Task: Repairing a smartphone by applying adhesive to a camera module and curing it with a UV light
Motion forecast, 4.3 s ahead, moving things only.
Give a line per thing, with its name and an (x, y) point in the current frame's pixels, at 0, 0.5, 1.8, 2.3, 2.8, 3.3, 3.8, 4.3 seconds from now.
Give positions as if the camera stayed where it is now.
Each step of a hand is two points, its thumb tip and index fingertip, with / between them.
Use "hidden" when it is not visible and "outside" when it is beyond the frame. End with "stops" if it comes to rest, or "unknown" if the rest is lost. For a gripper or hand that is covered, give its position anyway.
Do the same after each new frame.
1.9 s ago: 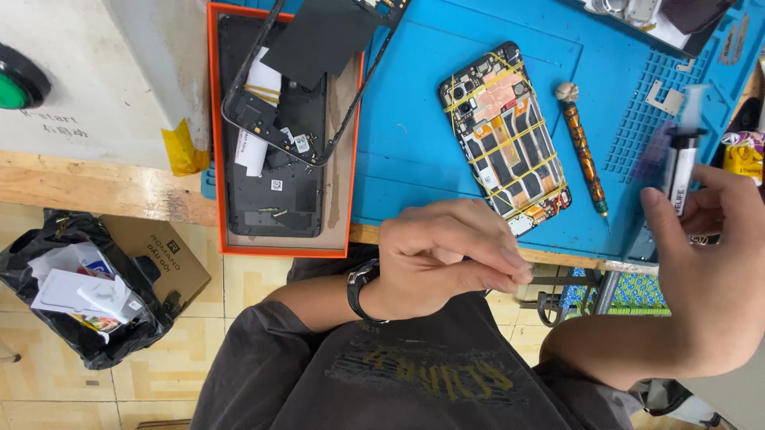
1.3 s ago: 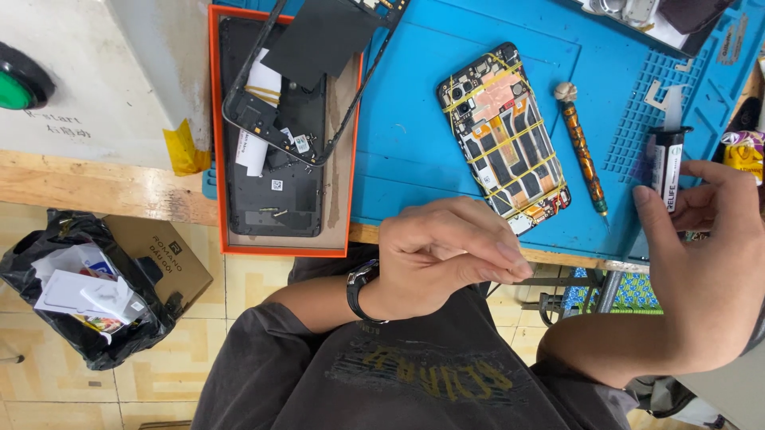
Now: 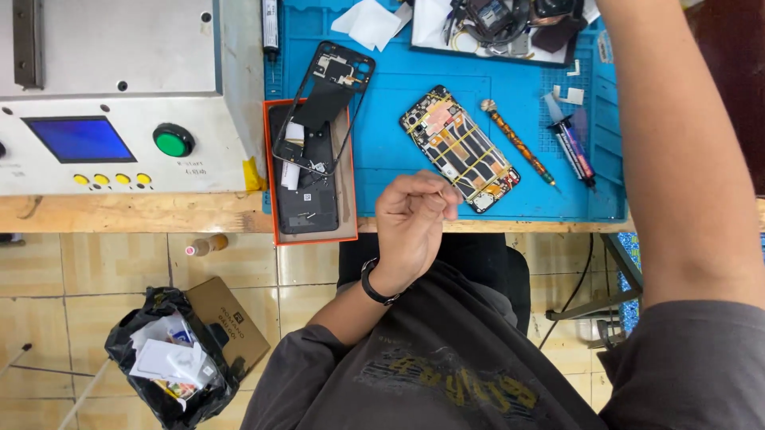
green and yellow UV lamp: hidden (611, 81) (503, 175) (509, 172) (512, 163) (511, 153) (510, 155) (516, 156)
tiny thin phone component: (439, 195) (437, 197) (450, 191) (457, 194) (467, 189) (460, 190) stops
left hand: (442, 196)/(438, 186) (431, 199)/(432, 191) (449, 196)/(444, 185) (455, 199)/(451, 188) (469, 194)/(458, 188) (463, 192)/(451, 186) (464, 193)/(450, 189) (463, 191)/(453, 183)

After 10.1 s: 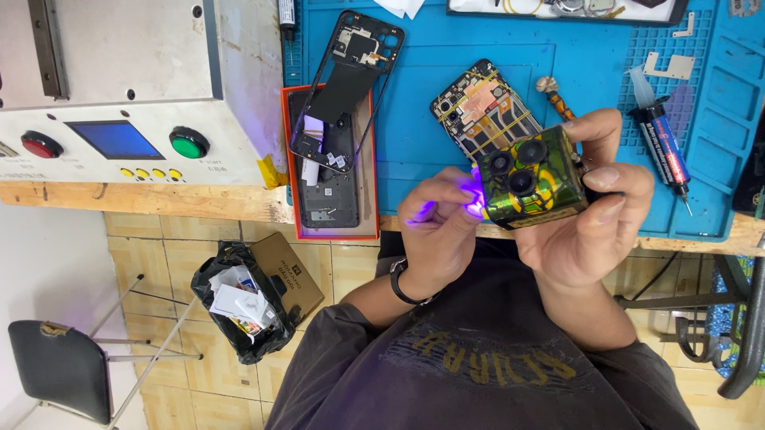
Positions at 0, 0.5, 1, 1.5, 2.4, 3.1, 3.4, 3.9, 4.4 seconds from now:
black adhesive syringe: (662, 146) (662, 146) (662, 146) (662, 146) (662, 146) (725, 204) (532, 162) (530, 170) (490, 162)
green and yellow UV lamp: (530, 178) (529, 178) (531, 179) (546, 187) (750, 63) stops
left hand: (480, 209)/(469, 203) (479, 211)/(469, 201) (479, 211)/(471, 203) (480, 209)/(472, 202) (466, 215)/(466, 204) (462, 224)/(457, 208) (458, 221)/(455, 201) (451, 219)/(451, 197) (451, 224)/(453, 200)
right hand: (611, 199)/(593, 185) (609, 203)/(591, 188) (608, 204)/(592, 190) (640, 228)/(622, 171) (710, 140)/(763, 123) outside/(751, 175) (594, 199)/(574, 173) (584, 222)/(569, 185) (541, 212)/(542, 182)

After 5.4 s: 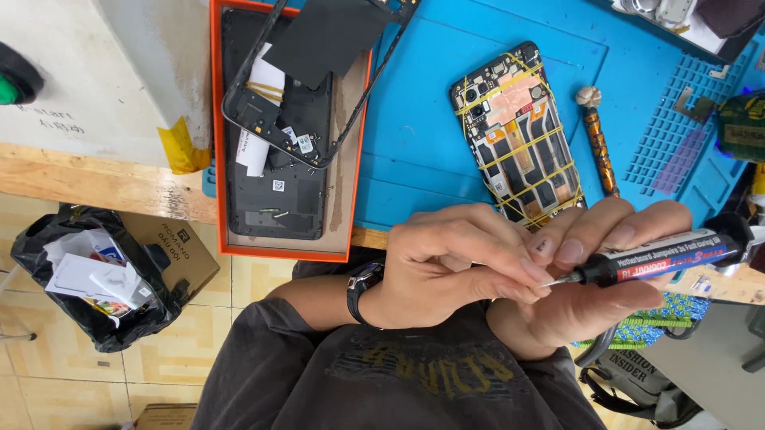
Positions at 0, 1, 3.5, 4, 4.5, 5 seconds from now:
black adhesive syringe: (657, 258) (663, 256) (731, 216) stops
green and yellow UV lamp: (742, 127) (742, 127) (742, 127) (712, 190) (664, 291) (654, 287)

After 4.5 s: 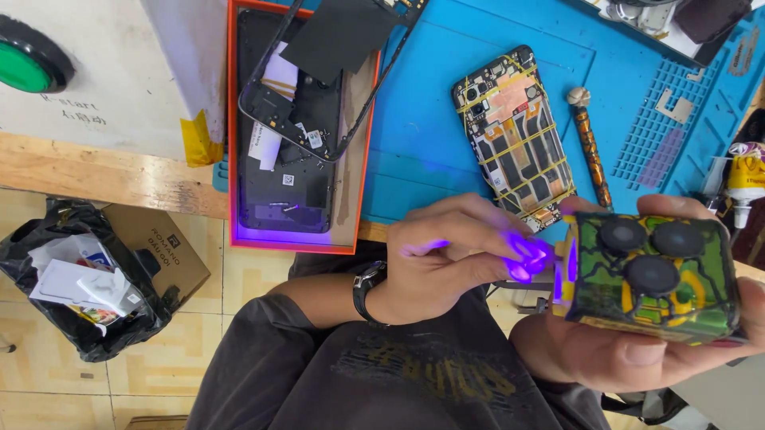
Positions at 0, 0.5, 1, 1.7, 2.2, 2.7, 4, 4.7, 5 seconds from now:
green and yellow UV lamp: (648, 275) (636, 272) (638, 280) (617, 262) (624, 260) (632, 267) (638, 259) (644, 256) (681, 290)
tiny thin phone component: (526, 264) (524, 261) (526, 262) (500, 246) (510, 243) (524, 252) (534, 246) (537, 243) (561, 275)
left hand: (517, 274)/(518, 247) (514, 270)/(513, 243) (516, 273)/(520, 241) (483, 250)/(508, 226) (499, 258)/(502, 225) (511, 263)/(513, 236) (514, 248)/(524, 232) (538, 247)/(543, 231) (558, 278)/(558, 262)
right hand: (652, 347)/(743, 285) (690, 368)/(723, 283) (726, 364)/(720, 308) (668, 352)/(702, 281) (667, 336)/(707, 270) (681, 341)/(712, 300) (726, 334)/(719, 287) outside/(756, 290) outside

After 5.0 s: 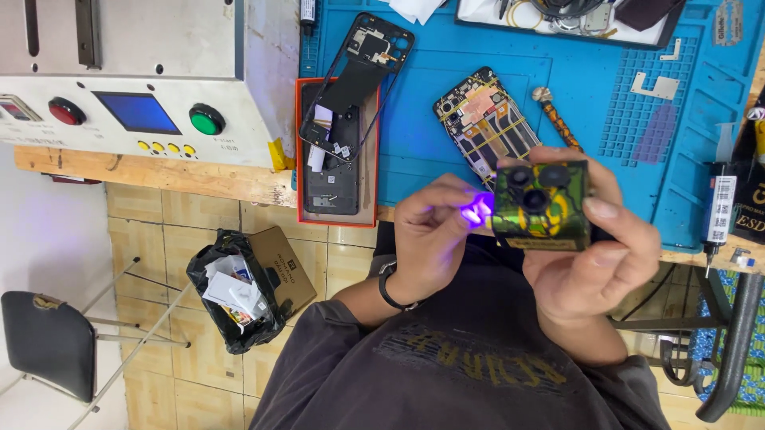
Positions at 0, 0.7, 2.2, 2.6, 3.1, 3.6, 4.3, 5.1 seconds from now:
green and yellow UV lamp: (540, 204) (645, 273) (656, 277) (663, 295) (666, 293) (666, 289) (670, 288) (662, 278)
tiny thin phone component: (476, 211) (542, 269) (567, 284) (563, 283) (559, 280) (558, 279) (541, 262) (544, 255)
left hand: (475, 214)/(471, 202) (534, 282)/(524, 262) (555, 296)/(554, 274) (549, 292)/(551, 284) (557, 297)/(543, 275) (556, 286)/(553, 268) (530, 268)/(544, 244) (540, 268)/(538, 241)
right hand: (608, 250)/(594, 213) (738, 346)/(731, 305) (760, 348)/(745, 305) outside/(755, 330) (749, 377)/(759, 334) (751, 374)/(753, 329) (747, 370)/(763, 328) (747, 361)/(756, 313)

